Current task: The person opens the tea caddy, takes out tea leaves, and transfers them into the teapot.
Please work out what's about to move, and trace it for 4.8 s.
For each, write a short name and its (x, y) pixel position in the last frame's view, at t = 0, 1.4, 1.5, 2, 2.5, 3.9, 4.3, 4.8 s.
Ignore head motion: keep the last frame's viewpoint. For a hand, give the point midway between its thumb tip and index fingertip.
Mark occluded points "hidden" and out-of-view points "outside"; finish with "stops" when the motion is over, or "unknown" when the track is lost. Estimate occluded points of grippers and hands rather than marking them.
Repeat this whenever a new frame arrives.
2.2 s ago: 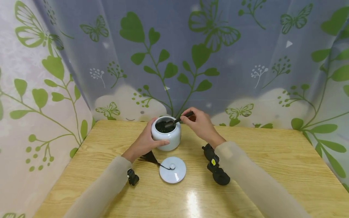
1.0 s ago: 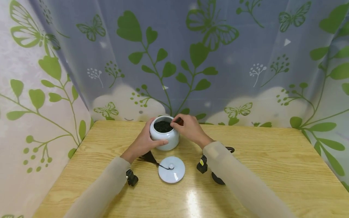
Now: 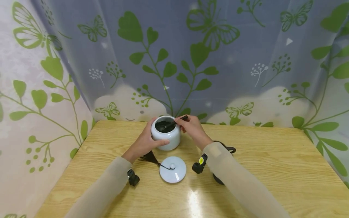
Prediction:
dark wooden tea scoop: (175, 122) (186, 118) (188, 117) (199, 119) (211, 123) (235, 142) stops
right hand: (175, 120) (191, 114) (192, 114) (203, 115) (215, 119) (237, 136) (237, 138) (235, 138)

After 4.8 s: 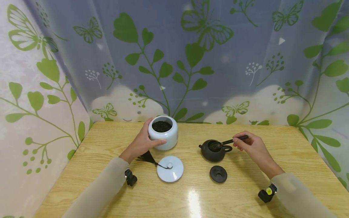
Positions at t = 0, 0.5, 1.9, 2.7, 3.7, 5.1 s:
dark wooden tea scoop: (230, 141) (228, 141) (253, 135) (261, 139) (254, 145) (256, 150)
right hand: (231, 136) (229, 138) (253, 132) (259, 136) (255, 150) (252, 153)

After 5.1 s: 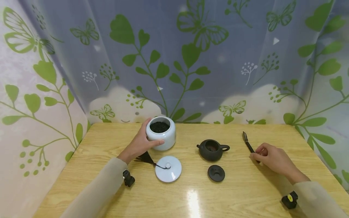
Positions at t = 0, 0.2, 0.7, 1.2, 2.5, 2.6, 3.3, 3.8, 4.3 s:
small black teapot lid: (216, 173) (216, 173) (216, 173) (216, 173) (216, 173) (216, 173) (215, 173) (216, 171) (217, 162)
left hand: (158, 127) (157, 127) (153, 131) (148, 144) (177, 151) (180, 150) (195, 145) (198, 145) (199, 145)
right hand: (249, 152) (249, 148) (240, 146) (231, 147) (214, 164) (214, 165) (214, 169) (215, 166) (216, 159)

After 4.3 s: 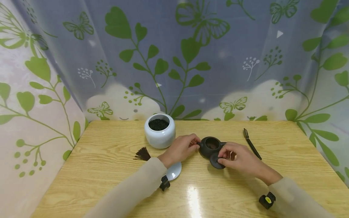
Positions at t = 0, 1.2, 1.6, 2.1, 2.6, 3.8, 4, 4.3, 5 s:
small black teapot lid: (218, 160) (213, 143) stops
pale blue caddy lid with tassel: (173, 171) (173, 171) (173, 171) (173, 171) (173, 171) (173, 171) (173, 171) (173, 171) (164, 167)
left hand: (199, 143) (199, 143) (199, 143) (199, 142) (192, 141) (155, 141) (152, 139) (149, 132) (156, 127)
right hand: (217, 157) (212, 140) (211, 140) (211, 140) (206, 137) (172, 151) (169, 155) (167, 162) (167, 163)

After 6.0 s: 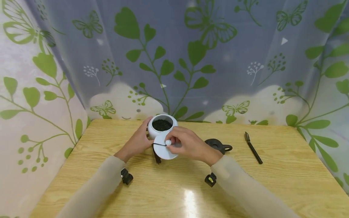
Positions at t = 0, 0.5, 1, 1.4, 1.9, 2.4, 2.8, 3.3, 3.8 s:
pale blue caddy lid with tassel: (166, 146) (165, 132) (164, 123) (163, 121) stops
right hand: (168, 143) (166, 131) (165, 120) (163, 118) (162, 118) (163, 119) (158, 118) (157, 118) (160, 116)

